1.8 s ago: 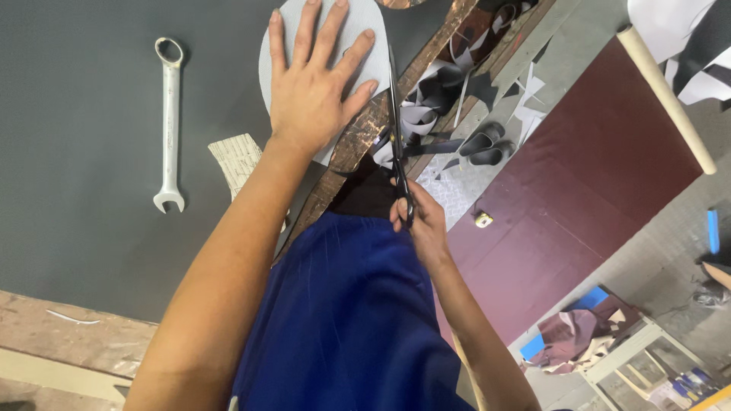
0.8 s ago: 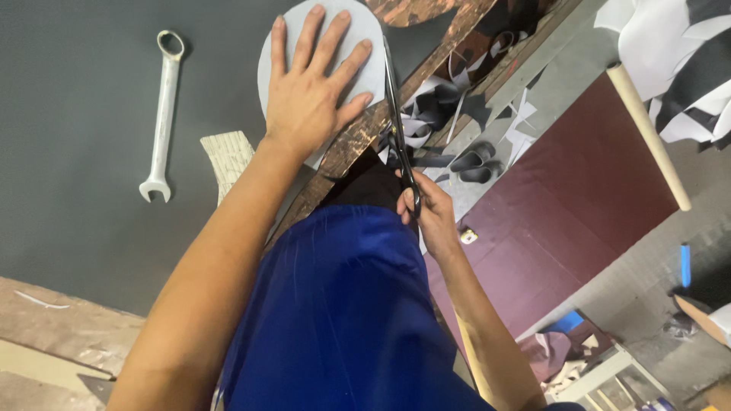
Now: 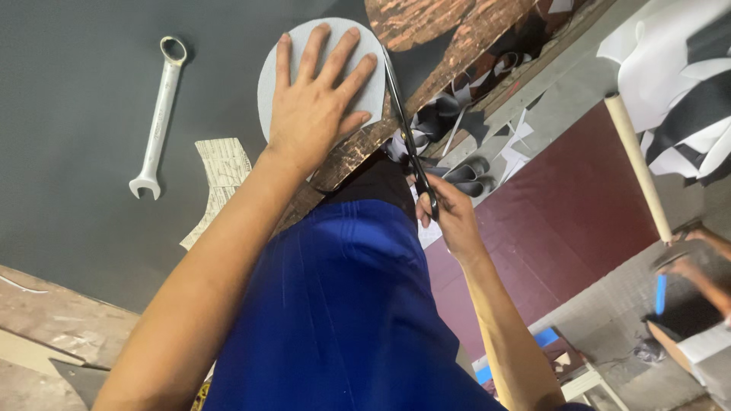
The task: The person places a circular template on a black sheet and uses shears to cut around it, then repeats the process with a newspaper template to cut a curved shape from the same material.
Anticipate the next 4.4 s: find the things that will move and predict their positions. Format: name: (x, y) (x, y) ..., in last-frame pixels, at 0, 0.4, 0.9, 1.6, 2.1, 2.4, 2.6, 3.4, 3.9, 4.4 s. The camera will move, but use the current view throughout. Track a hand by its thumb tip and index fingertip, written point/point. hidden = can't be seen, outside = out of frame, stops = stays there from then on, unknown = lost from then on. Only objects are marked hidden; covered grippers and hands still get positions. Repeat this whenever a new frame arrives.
black-handled shears: (408, 136) (420, 125) (430, 114) (433, 98) (435, 84) (440, 70) (442, 61) (438, 14) outside hidden
left hand: (366, 118)/(372, 57) (365, 120)/(372, 55) (365, 119)/(372, 57) (365, 118)/(366, 50) (365, 117)/(359, 43) (366, 117)/(353, 42) (359, 109)/(353, 44) (351, 97)/(335, 30) (355, 82)/(329, 40) (343, 82)/(325, 48)
right hand: (420, 195)/(413, 176) (447, 184)/(436, 162) (465, 168)/(450, 146) (476, 150)/(460, 133) (484, 134)/(467, 117) (502, 111)/(476, 91) (510, 101)/(486, 79) (528, 22)/(493, 9) outside unknown

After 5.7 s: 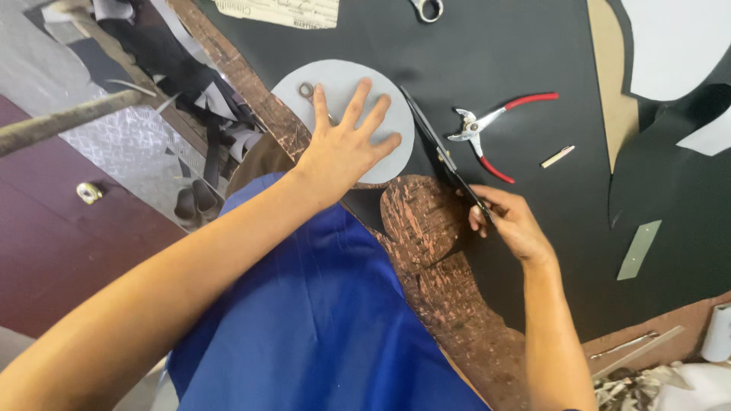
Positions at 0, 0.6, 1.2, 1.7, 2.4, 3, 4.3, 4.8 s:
black-handled shears: (444, 159) (454, 137) (451, 112) (446, 97) (430, 70) (415, 50) (401, 19) (379, 22)
left hand: (362, 153)/(395, 135) (359, 153)/(392, 134) (360, 152)/(389, 131) (366, 152)/(388, 131) (369, 152)/(383, 131) (365, 157)/(377, 136) (366, 158)/(372, 141) (365, 160)/(371, 140)
right hand: (476, 208)/(465, 189) (501, 182)/(482, 164) (506, 151)/(486, 138) (518, 129)/(491, 114) (521, 85)/(488, 78) (512, 47)/(481, 44) outside outside

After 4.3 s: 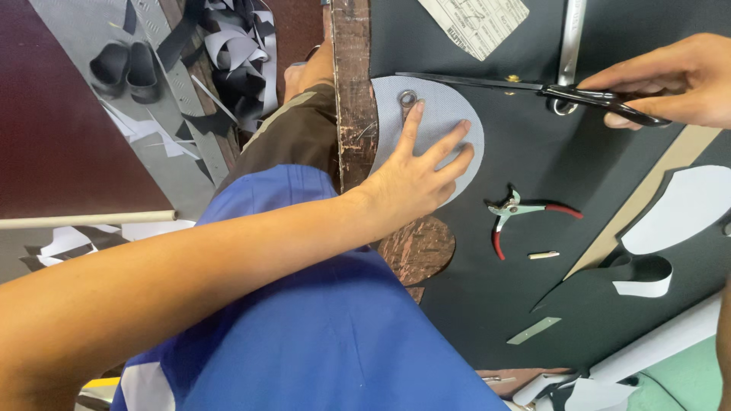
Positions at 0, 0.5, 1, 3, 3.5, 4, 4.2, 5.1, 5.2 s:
black-handled shears: (528, 87) (515, 80) (511, 69) hidden hidden hidden (525, 289) stops
small metal wrench: (407, 116) (407, 116) (407, 116) outside outside stops
curved newspaper template: (476, 22) (476, 22) (476, 22) (476, 22) (476, 22) outside outside outside outside
left hand: (420, 195)/(434, 182) (418, 196)/(433, 180) (416, 197)/(432, 180) outside outside outside outside outside outside
right hand: (622, 112)/(591, 87) (612, 99)/(578, 76) (609, 85)/(575, 61) unknown

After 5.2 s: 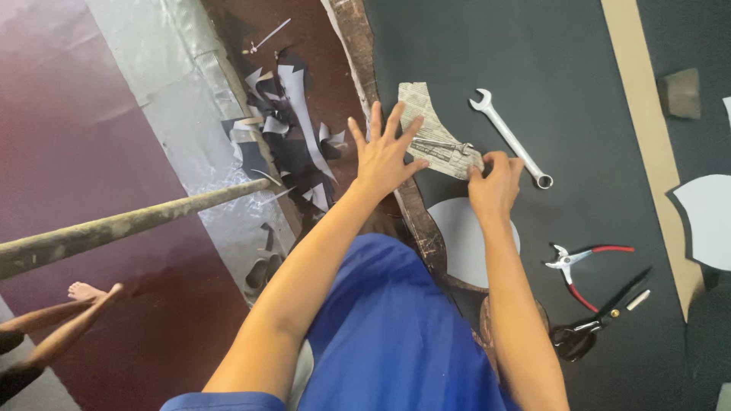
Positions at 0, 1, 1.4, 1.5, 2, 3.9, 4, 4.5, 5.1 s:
curved newspaper template: (432, 139) (444, 157) (430, 145) (430, 145) (430, 145) (445, 154) (447, 148) (440, 151) (438, 153)
left hand: (426, 165)/(420, 117) (429, 171)/(414, 126) (387, 140)/(389, 119) (381, 132)/(381, 116) (408, 144)/(408, 121) (347, 164)/(339, 137) (372, 161)/(374, 131) (421, 191)/(433, 163) (421, 199)/(433, 173)
right hand: (472, 167)/(488, 158) (485, 181)/(501, 161) (451, 166)/(452, 149) (449, 163)/(450, 151) (452, 158)/(458, 152) (483, 187)/(493, 166) (481, 176)/(492, 152) (490, 190)/(501, 170) (488, 182)/(497, 168)

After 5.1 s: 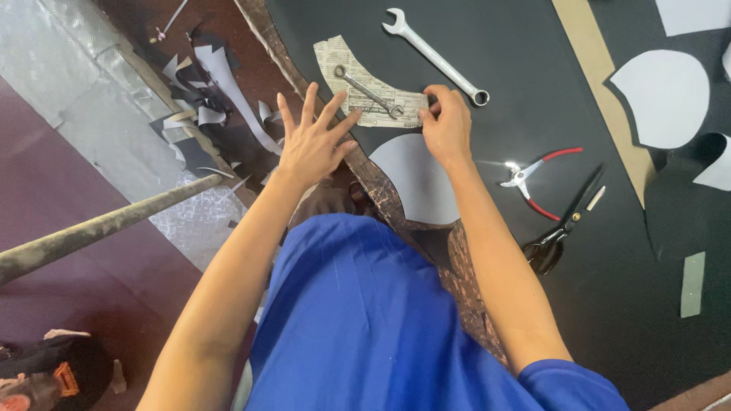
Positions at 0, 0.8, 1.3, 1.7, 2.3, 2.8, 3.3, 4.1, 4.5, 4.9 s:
light grey rounded template: (418, 178) (418, 178) (436, 176) (441, 194) (466, 213) (432, 261) (598, 290) (609, 298) (622, 319) (628, 352)
curved newspaper template: (365, 92) (363, 97) (291, 42) stops
small white marking stick: (596, 198) (596, 198) (596, 198) (596, 198) (596, 198) (596, 198) (596, 198) (643, 257) (623, 362) (646, 371)
left hand: (354, 144)/(359, 113) (354, 146)/(361, 114) (400, 174)/(410, 139) (399, 183)/(409, 160) (441, 206)/(445, 175) (393, 243)/(401, 205) (556, 234)/(572, 222) (561, 210)/(579, 209) (595, 306)/(621, 280) (593, 330)/(605, 307)
right hand: (421, 112)/(427, 94) (437, 111)/(446, 90) (454, 196)/(481, 177) (458, 215)/(473, 200) (482, 204)/(498, 181) (479, 265)/(486, 253) (628, 312)/(632, 312) (623, 250)/(628, 251) (602, 348)/(606, 346) (621, 354)/(629, 354)

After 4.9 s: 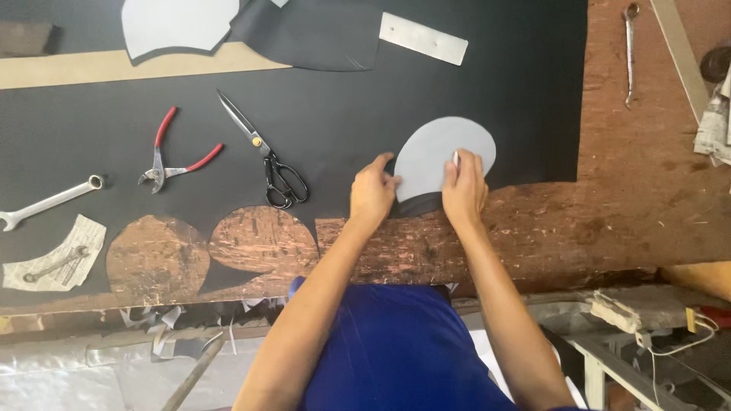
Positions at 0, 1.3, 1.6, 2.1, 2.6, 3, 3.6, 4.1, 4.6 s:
light grey rounded template: (443, 158) (429, 130) (433, 117) (466, 98) stops
small white marking stick: (457, 159) (481, 122) (492, 122) (435, 159) (416, 152) (390, 162) (400, 159) (403, 159) (463, 116)
left hand: (401, 179)/(390, 151) (376, 159)/(368, 139) (376, 158)/(375, 140) (360, 166)/(367, 138) (370, 186)/(370, 150) (382, 187)/(397, 136) stops
right hand: (449, 162)/(457, 153) (468, 127)/(480, 118) (486, 122)/(492, 120) (433, 166)/(425, 165) (419, 158)/(416, 149) (395, 166)/(396, 161) (404, 160)/(406, 160) (409, 162)/(412, 165) (468, 126)/(466, 118)

